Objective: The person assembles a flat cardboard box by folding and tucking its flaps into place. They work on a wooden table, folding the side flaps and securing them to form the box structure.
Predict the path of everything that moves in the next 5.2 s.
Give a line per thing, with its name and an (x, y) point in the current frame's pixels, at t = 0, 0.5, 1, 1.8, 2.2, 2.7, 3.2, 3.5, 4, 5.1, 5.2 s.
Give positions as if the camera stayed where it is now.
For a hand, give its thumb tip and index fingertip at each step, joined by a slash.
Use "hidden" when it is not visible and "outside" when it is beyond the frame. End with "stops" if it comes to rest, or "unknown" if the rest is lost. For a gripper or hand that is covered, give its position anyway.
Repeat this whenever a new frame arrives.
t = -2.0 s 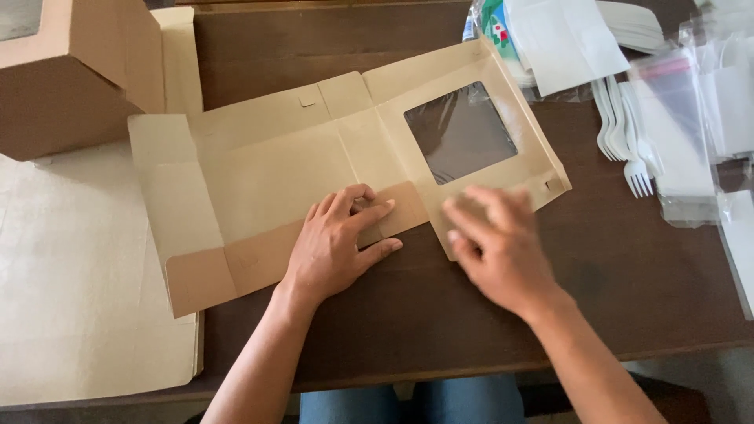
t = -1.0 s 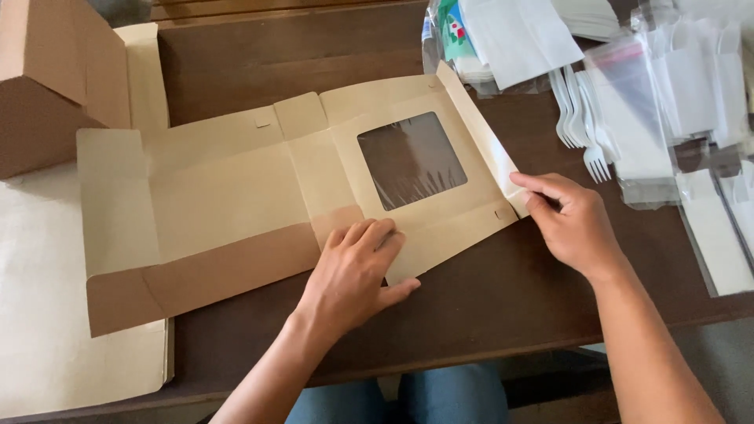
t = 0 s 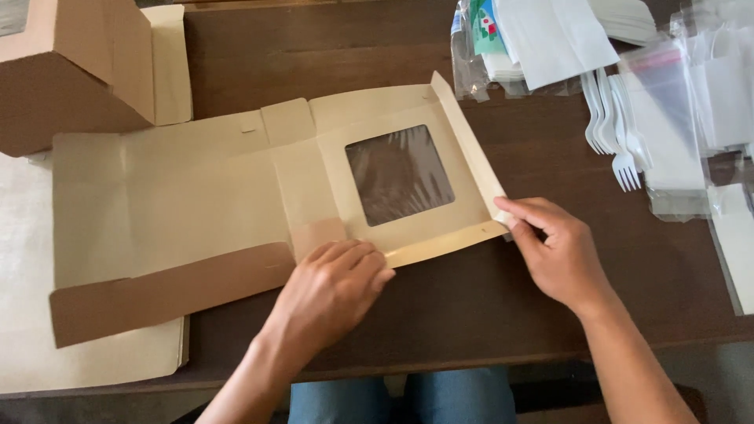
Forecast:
brown cardboard box blank with clear window: (280, 203) (262, 200) (255, 203) (252, 203) (250, 201) (248, 202) (252, 203) (253, 202) (246, 201) (257, 202) (256, 200)
left hand: (391, 270)/(380, 269) (367, 235)/(355, 249) (355, 237)/(368, 223) (347, 226)/(372, 231) (357, 233)/(372, 229) (351, 225)/(365, 226) (351, 226)/(362, 223) (352, 226)/(363, 223) (348, 219)/(365, 215) (353, 226)/(366, 222) (353, 226)/(365, 222)
right hand: (509, 221)/(496, 201) (475, 216)/(478, 214) (463, 209)/(484, 190) (403, 255)/(389, 246) (345, 273)/(333, 260) (413, 252)/(387, 236) (484, 234)/(466, 218) (464, 242)/(451, 222) (340, 276)/(330, 260) (492, 235)/(473, 217) (487, 238)/(470, 217)

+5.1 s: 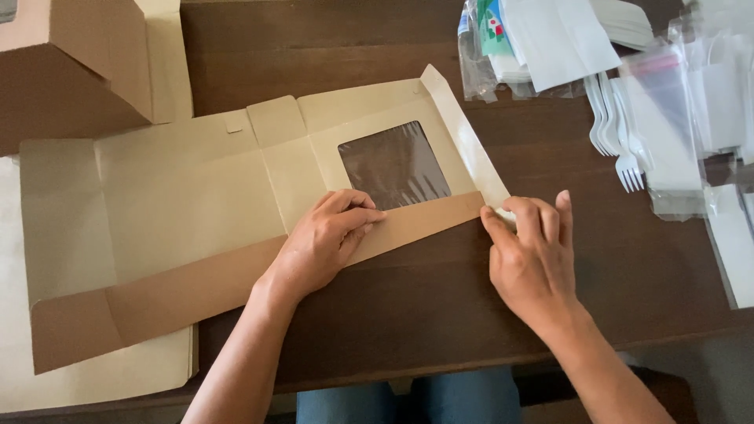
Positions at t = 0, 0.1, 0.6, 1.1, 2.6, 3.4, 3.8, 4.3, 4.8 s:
brown cardboard box blank with clear window: (267, 203) (267, 201) (262, 203) (263, 203) (281, 204) (284, 191) stops
left hand: (368, 227)/(381, 223) (368, 227)/(380, 222) (360, 224)/(382, 218) (366, 225)/(379, 221) (500, 201)/(471, 202) (489, 192)/(481, 186) stops
right hand: (504, 235)/(486, 217) (500, 238)/(483, 217) (395, 275)/(379, 254) (428, 259)/(401, 245) (504, 193)/(505, 189) (517, 217)/(512, 205) (510, 223)/(500, 215) (525, 215)/(517, 201) (503, 226)/(495, 215)

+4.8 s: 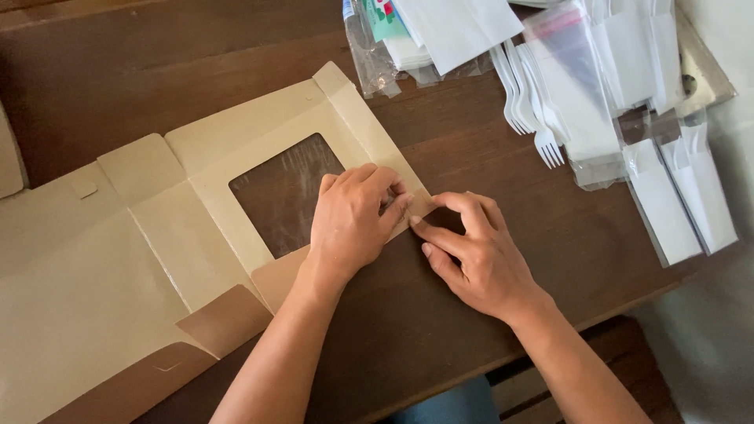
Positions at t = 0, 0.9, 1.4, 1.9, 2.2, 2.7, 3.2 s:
brown cardboard box blank with clear window: (151, 266) (150, 270) (149, 270) (149, 270) (148, 273) (154, 286) (167, 308)
left hand: (405, 201)/(395, 200) (406, 202)/(396, 200) (405, 201)/(396, 200) (405, 200)/(396, 200) (403, 200)/(396, 199) (261, 163)/(253, 118) (139, 228)/(115, 203)
right hand: (426, 242)/(417, 229) (425, 241)/(417, 228) (448, 224)/(437, 209) (423, 245)/(413, 230) (443, 228)/(433, 212) (451, 227)/(448, 197) (466, 232)/(462, 201)

